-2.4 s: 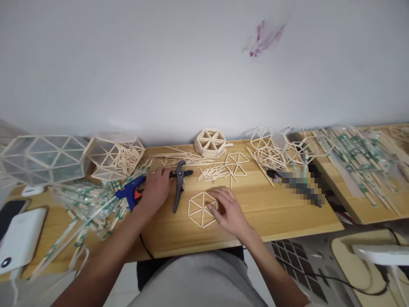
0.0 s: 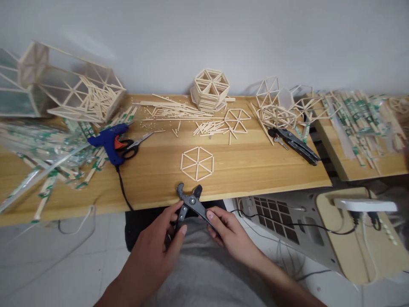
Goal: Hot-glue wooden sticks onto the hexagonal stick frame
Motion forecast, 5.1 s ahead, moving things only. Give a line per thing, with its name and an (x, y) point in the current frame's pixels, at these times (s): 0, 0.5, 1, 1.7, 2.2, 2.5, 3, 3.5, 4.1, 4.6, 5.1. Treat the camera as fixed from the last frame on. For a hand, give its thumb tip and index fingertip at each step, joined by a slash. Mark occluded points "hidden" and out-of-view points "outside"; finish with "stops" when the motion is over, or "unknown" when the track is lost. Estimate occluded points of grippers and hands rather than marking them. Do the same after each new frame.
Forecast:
grey hooked cutting pliers: (191, 205) (193, 200) (192, 199) (190, 199) (191, 199) (191, 199) (190, 200) (191, 199) (180, 194) (174, 187) (173, 177)
left hand: (182, 224)/(183, 206) (184, 220)/(187, 203) (178, 222)/(185, 203) (170, 229)/(188, 200) (174, 226)/(188, 200) (178, 225)/(190, 200) (178, 229)/(188, 204) (177, 228)/(189, 203) (166, 216)/(174, 198) (161, 202)/(165, 188) (160, 191)/(164, 178)
right hand: (206, 212)/(208, 226) (208, 205)/(212, 220) (207, 203)/(204, 224) (207, 203)/(203, 222) (207, 202)/(203, 222) (207, 202)/(203, 222) (207, 204)/(204, 222) (206, 204)/(203, 223) (197, 198)/(188, 219) (190, 199)/(181, 218) (187, 189)/(182, 214)

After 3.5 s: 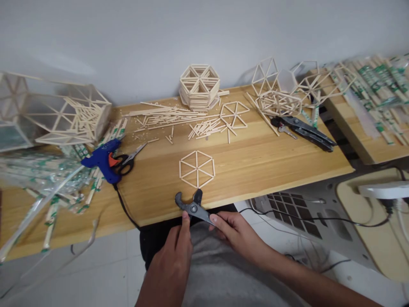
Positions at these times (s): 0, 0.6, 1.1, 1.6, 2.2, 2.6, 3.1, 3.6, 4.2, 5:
grey hooked cutting pliers: (194, 210) (182, 205) (174, 199) (173, 188) (167, 178) (169, 172) (154, 178) (212, 224) (224, 204) (222, 196)
left hand: (183, 243)/(191, 216) (170, 231)/(176, 209) (163, 217)/(166, 201) (160, 205)/(164, 189) (146, 184)/(155, 173) (149, 174)/(159, 163) (133, 188)/(142, 174) (193, 271)/(221, 240) (195, 233)/(205, 211) (189, 228)/(210, 206)
right hand: (210, 214)/(211, 232) (199, 209)/(194, 230) (191, 212)/(187, 230) (188, 200)/(186, 227) (175, 202)/(165, 228) (179, 200)/(166, 226) (167, 216)/(162, 241) (206, 226)/(185, 212) (218, 197)/(221, 222) (227, 196)/(235, 201)

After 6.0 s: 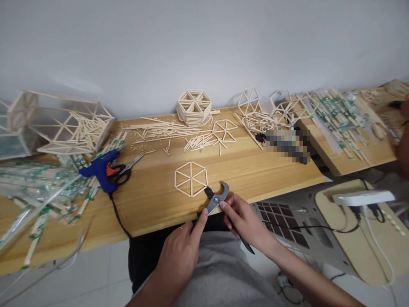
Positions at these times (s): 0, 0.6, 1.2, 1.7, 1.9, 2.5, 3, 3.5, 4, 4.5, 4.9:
grey hooked cutting pliers: (215, 202) (217, 201) (217, 197) (218, 194) (219, 194) (230, 198) (243, 162) (248, 156) stops
hexagonal wooden stick frame: (191, 178) (191, 178) (191, 178) (191, 178) (191, 178) (191, 178) (191, 178) (191, 176) (188, 178) (189, 177) (184, 174)
left hand: (188, 233)/(205, 212) (192, 230)/(207, 211) (195, 228)/(209, 208) (208, 225)/(212, 205) (212, 228)/(213, 205) (218, 237)/(220, 214) (180, 181)/(181, 173) (202, 200)/(200, 193) (191, 190)/(183, 174) (190, 192)/(190, 190) (171, 189)/(174, 189)
right hand: (219, 200)/(227, 207) (220, 199)/(228, 206) (222, 196)/(229, 202) (223, 191)/(231, 198) (224, 191)/(233, 198) (238, 194)/(244, 202) (253, 160)/(253, 162) (236, 169)/(233, 165) (225, 180)/(228, 187) (198, 174)/(197, 169) (207, 166)/(203, 166)

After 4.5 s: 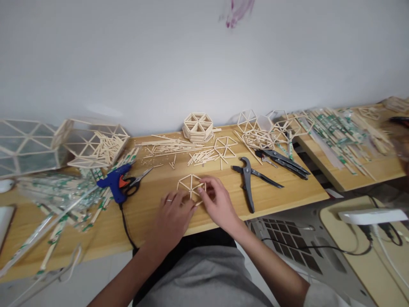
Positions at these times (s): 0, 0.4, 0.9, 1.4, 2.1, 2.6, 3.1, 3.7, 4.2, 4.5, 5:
hexagonal wooden stick frame: (192, 189) (187, 187) (180, 188) (185, 188) (168, 179) (172, 171) (189, 157) (181, 154) (186, 152) (191, 148) (191, 147)
blue hot glue gun: (114, 182) (114, 182) (114, 182) (114, 182) (114, 182) (114, 182) (107, 181) (134, 169) (115, 162) (151, 151) (154, 159)
left hand: (192, 204)/(193, 203) (175, 201)/(178, 200) (154, 197)/(172, 193) (174, 197)/(177, 210) (157, 187)/(157, 194) (111, 189)/(113, 195) (114, 188)/(107, 195) (142, 178)/(144, 178) (121, 170)/(128, 166) (157, 154)/(158, 161) (158, 160)/(159, 170)
right hand: (200, 187)/(199, 183) (208, 180)/(204, 179) (187, 183)/(188, 186) (188, 189)/(186, 187) (176, 184)/(169, 175) (172, 174)/(175, 172) (186, 160)/(191, 160) (181, 158)/(178, 155) (180, 153)/(180, 149) (186, 146)/(191, 147) (186, 144)/(191, 148)

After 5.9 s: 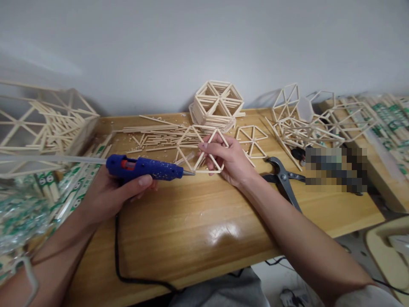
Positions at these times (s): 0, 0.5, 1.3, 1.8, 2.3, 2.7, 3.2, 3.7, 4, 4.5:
blue hot glue gun: (141, 171) (142, 170) (144, 168) (145, 168) (146, 167) (147, 167) (149, 167) (147, 168) stops

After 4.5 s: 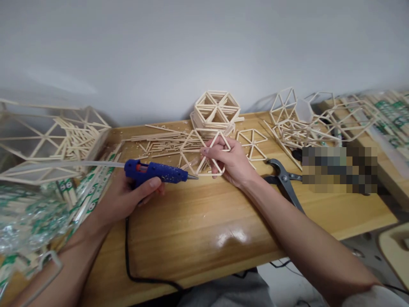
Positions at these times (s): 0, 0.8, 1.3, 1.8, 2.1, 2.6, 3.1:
blue hot glue gun: (153, 174) (159, 181) (162, 185) (159, 186) (156, 187) (157, 188) (153, 187)
left hand: (160, 178)/(160, 190) (166, 187)/(154, 190) (172, 191)/(159, 194) (168, 189)/(156, 193) (166, 188)/(154, 193) (168, 193)/(160, 193) (166, 187)/(157, 190)
right hand: (200, 151)/(205, 149) (191, 159)/(204, 156) (192, 155)/(205, 154) (193, 153)/(207, 151) (196, 150)/(208, 149) (198, 149)/(208, 149) (199, 148)/(208, 147)

